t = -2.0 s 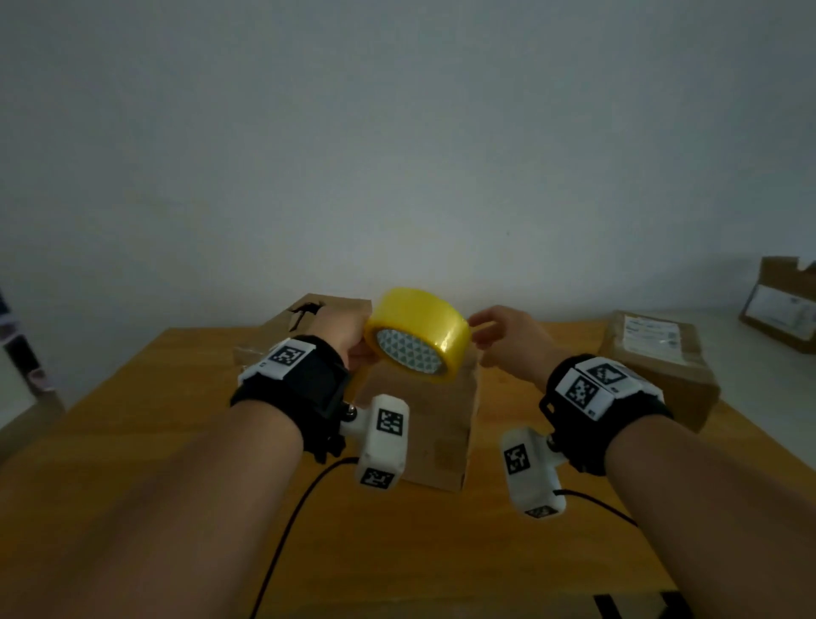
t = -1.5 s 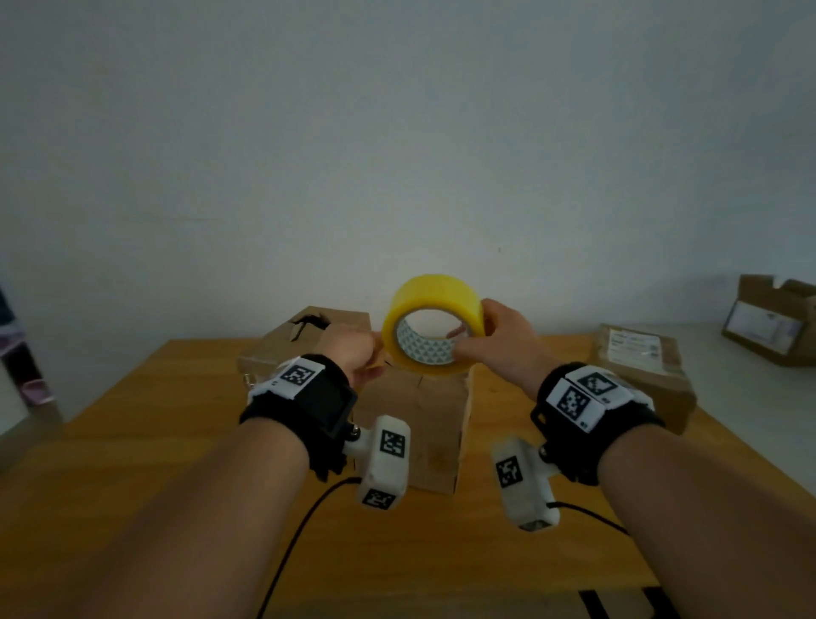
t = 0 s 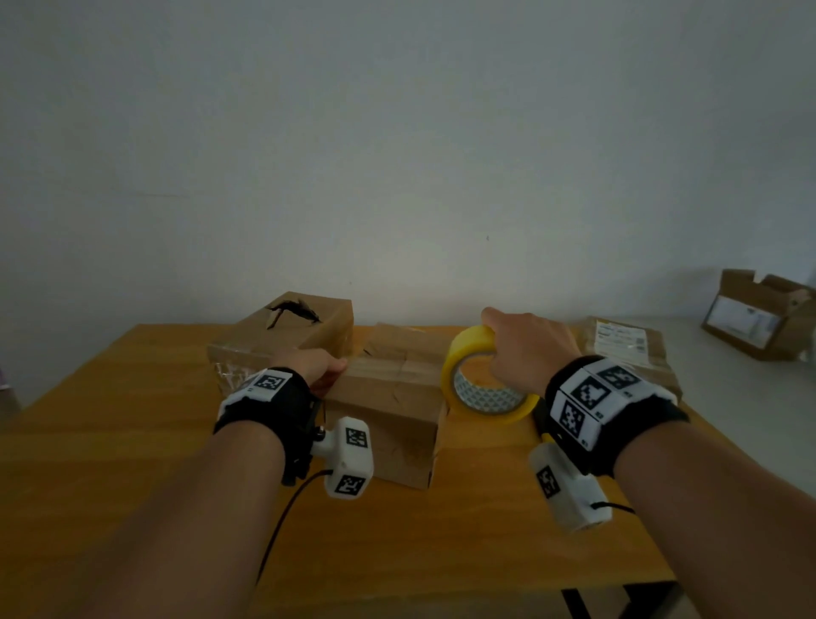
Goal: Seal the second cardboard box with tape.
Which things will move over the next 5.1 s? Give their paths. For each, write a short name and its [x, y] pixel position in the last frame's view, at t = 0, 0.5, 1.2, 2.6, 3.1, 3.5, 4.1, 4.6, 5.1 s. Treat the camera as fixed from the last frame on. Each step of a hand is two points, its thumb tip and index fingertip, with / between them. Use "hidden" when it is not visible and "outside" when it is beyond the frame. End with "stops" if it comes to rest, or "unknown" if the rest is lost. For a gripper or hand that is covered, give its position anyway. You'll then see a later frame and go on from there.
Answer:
yellow tape roll: [490, 375] [490, 375] [486, 374] [493, 411] [491, 415] [492, 417] [430, 330] [415, 326] [438, 341]
small cardboard box with shipping label: [393, 402] [392, 402] [404, 403] [412, 410] [415, 410] [422, 410] [401, 420] [395, 428] [403, 432]
left hand: [353, 364]/[339, 376] [350, 364]/[323, 364] [411, 371]/[339, 345] [426, 380]/[345, 351] [408, 366]/[358, 344] [457, 423]/[393, 368] [383, 375]/[381, 382] [436, 412]/[406, 359] [429, 403]/[380, 351]
right hand: [483, 348]/[491, 335] [486, 347]/[491, 335] [484, 344]/[486, 330] [509, 393]/[497, 364] [514, 396]/[501, 370] [515, 401]/[504, 382] [438, 345]/[466, 332] [428, 340]/[452, 325] [445, 324]/[437, 272]

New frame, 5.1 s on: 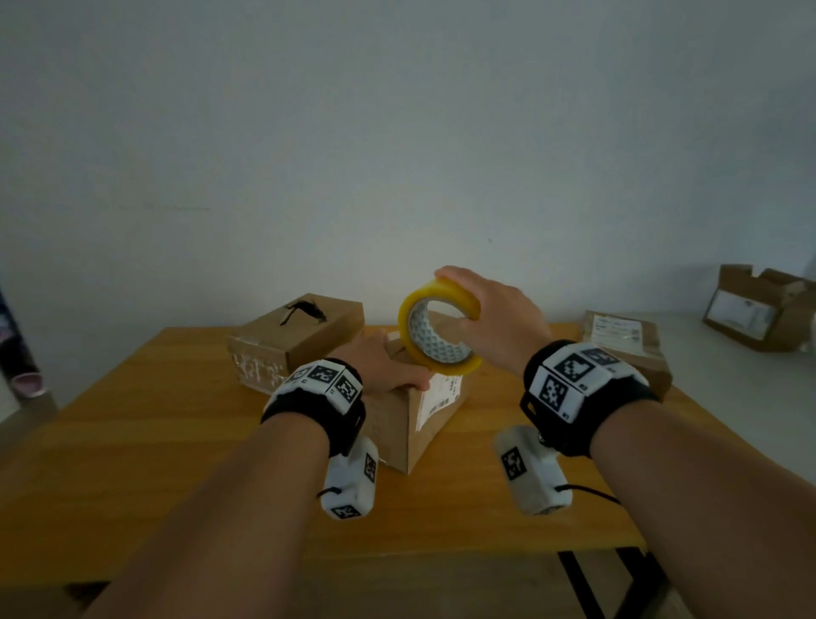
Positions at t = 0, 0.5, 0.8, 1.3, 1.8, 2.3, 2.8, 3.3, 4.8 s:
yellow tape roll: [440, 328] [488, 375] [496, 390] [472, 393] [481, 385] [436, 335] [418, 342] [439, 356] [504, 431]
small cardboard box with shipping label: [409, 402] [412, 391] [413, 391] [412, 390] [418, 391] [413, 398] [419, 413] [425, 417] [431, 412]
left hand: [433, 385]/[388, 343] [431, 382]/[393, 333] [438, 385]/[395, 333] [440, 381]/[396, 332] [444, 392]/[406, 370] [400, 354]/[394, 336] [380, 361]/[389, 364] [383, 357]/[396, 359] [459, 395]/[393, 353]
right hand: [445, 313]/[438, 267] [494, 352]/[461, 312] [496, 363]/[456, 330] [488, 381]/[465, 348] [493, 369]/[478, 336] [449, 347]/[450, 292] [416, 327]/[411, 287] [437, 339]/[422, 308] [487, 412]/[457, 389]

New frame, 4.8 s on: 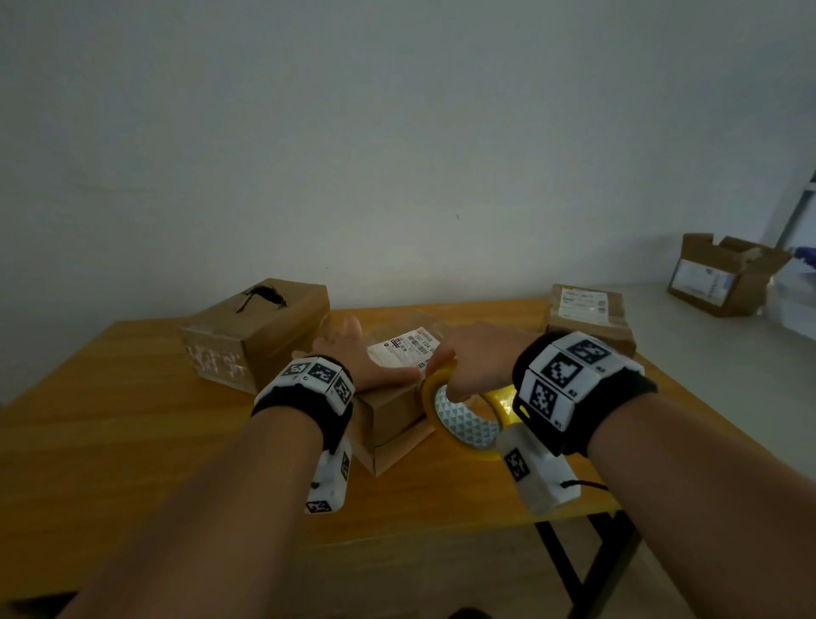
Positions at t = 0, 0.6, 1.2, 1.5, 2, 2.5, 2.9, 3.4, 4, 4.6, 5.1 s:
yellow tape roll: [469, 408] [473, 414] [392, 292] [381, 289] [404, 304] [464, 364] [453, 342] [392, 314] [403, 319] [435, 358] [446, 375]
small cardboard box with shipping label: [396, 393] [395, 389] [369, 373] [359, 375] [363, 376] [377, 377] [375, 383] [375, 393] [392, 399] [391, 405] [387, 404]
left hand: [424, 375]/[357, 335] [407, 420]/[390, 350] [355, 334]/[352, 334] [396, 378]/[364, 322] [380, 375]/[338, 337] [378, 346]/[355, 357] [365, 339]/[338, 354] [356, 336]/[366, 326] [348, 354]/[367, 332] [351, 355]/[359, 331] [365, 352]/[383, 331]
right hand: [450, 390]/[422, 368] [447, 401]/[428, 361] [388, 292]/[403, 232] [377, 283]/[387, 226] [407, 294]/[401, 248] [445, 340]/[422, 320] [435, 329]/[418, 287] [389, 314]/[397, 258] [392, 308]/[394, 270] [419, 336]/[429, 304] [431, 351]/[434, 305]

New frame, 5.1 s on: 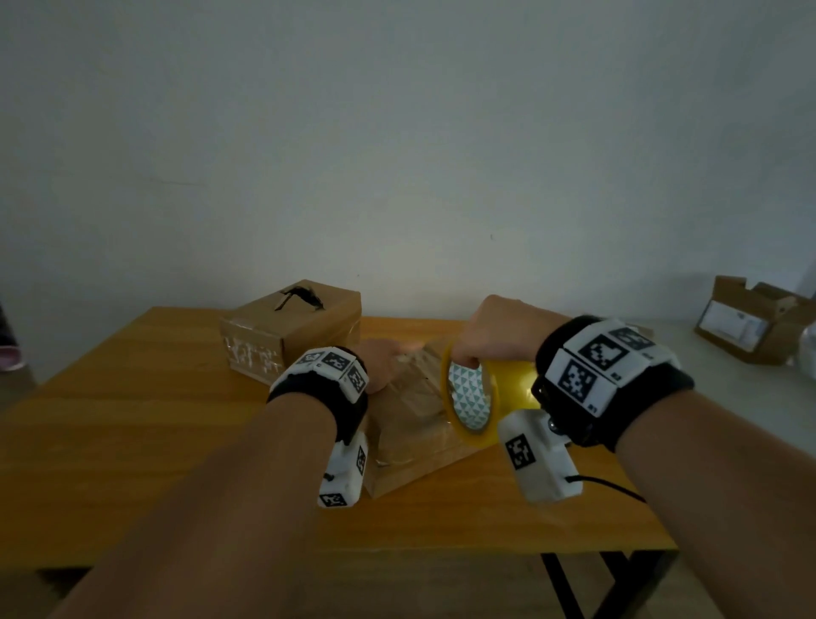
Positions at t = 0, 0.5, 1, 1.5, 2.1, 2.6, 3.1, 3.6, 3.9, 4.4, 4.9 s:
yellow tape roll: [488, 394] [487, 397] [484, 394] [483, 396] [477, 374] [492, 419] stops
small cardboard box with shipping label: [417, 416] [417, 418] [420, 414] [412, 415] [407, 396] [415, 394] [410, 393] [421, 384] [424, 385] [415, 391] [417, 390]
left hand: [400, 362]/[418, 344] [402, 377]/[440, 385] [420, 375]/[431, 360] [418, 434]/[425, 388] [428, 410]/[428, 367] [436, 404]/[434, 352] [420, 400]/[441, 373] [464, 372]/[423, 331] [436, 356]/[424, 329] [421, 364]/[428, 357] [433, 414]/[413, 342]
right hand: [474, 369]/[482, 325] [473, 366]/[485, 330] [467, 365]/[481, 335] [462, 365]/[485, 345] [452, 351]/[467, 329] [461, 391]/[465, 366] [460, 395]/[462, 365] [465, 399]/[463, 367] [465, 398]/[464, 368] [463, 397]/[462, 368] [470, 403]/[466, 372]

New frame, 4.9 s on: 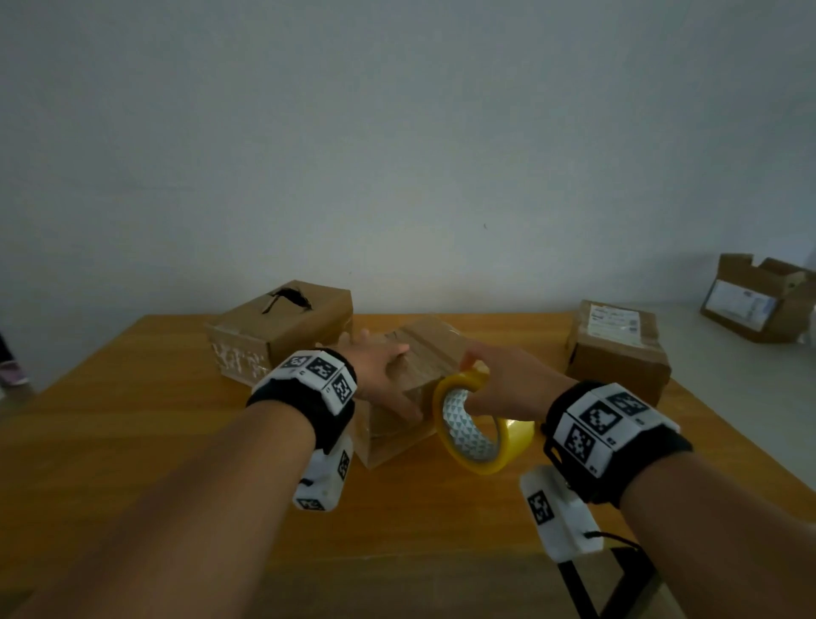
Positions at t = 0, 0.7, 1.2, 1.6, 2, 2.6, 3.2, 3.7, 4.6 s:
yellow tape roll: [483, 421] [485, 363] [411, 299] [401, 301] [435, 329] [452, 386] [452, 395] [455, 382] [439, 340]
small cardboard box with shipping label: [408, 389] [400, 394] [384, 391] [386, 394] [385, 396] [384, 389] [390, 386] [394, 384] [421, 427]
left hand: [423, 414]/[403, 340] [397, 380]/[373, 387] [385, 342]/[382, 309] [402, 392]/[378, 333] [393, 381]/[387, 315] [395, 378]/[390, 313] [427, 348]/[389, 326] [427, 347]/[388, 320] [459, 412]/[420, 377]
right hand: [461, 401]/[457, 368] [457, 331]/[464, 293] [408, 306]/[429, 244] [397, 319]/[421, 243] [421, 314]/[427, 265] [430, 367]/[423, 332] [443, 390]/[460, 324] [447, 379]/[457, 325] [418, 314]/[445, 286]

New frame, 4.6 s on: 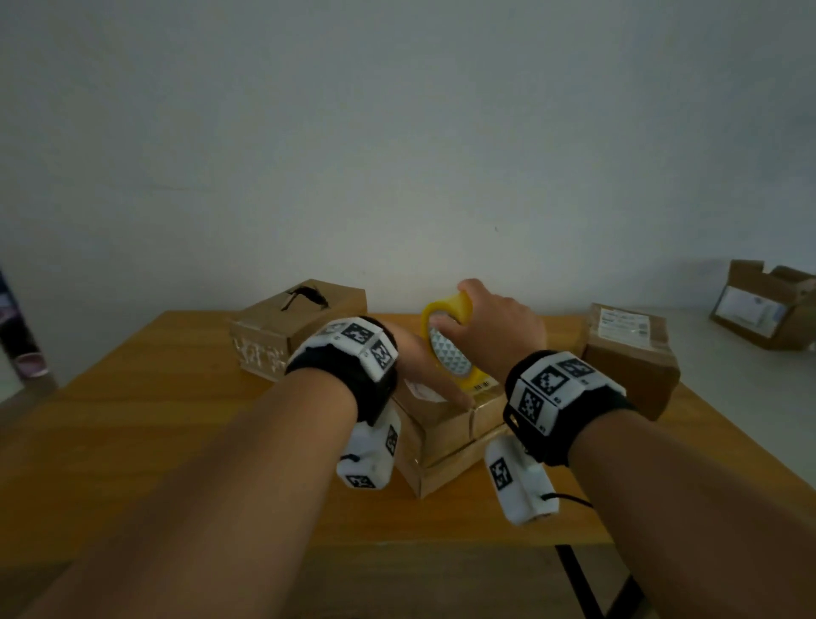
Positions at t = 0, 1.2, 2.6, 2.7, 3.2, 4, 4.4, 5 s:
yellow tape roll: [454, 338] [546, 436] [459, 307] [458, 306] [489, 328] [458, 308] [446, 314] [445, 324]
small cardboard box with shipping label: [436, 421] [451, 405] [435, 401] [435, 400] [440, 401] [430, 390] [430, 406] [460, 427]
left hand: [474, 407]/[434, 374] [458, 419]/[444, 343] [457, 383]/[449, 339] [460, 401]/[449, 335] [452, 398]/[420, 360] [419, 344]/[410, 361] [417, 350]/[411, 366] [425, 341]/[414, 297]
right hand: [435, 313]/[460, 286] [521, 414]/[513, 377] [446, 303]/[462, 252] [447, 301]/[467, 249] [463, 299]/[473, 278] [450, 309]/[468, 260] [441, 306]/[453, 252] [447, 328]/[458, 273]

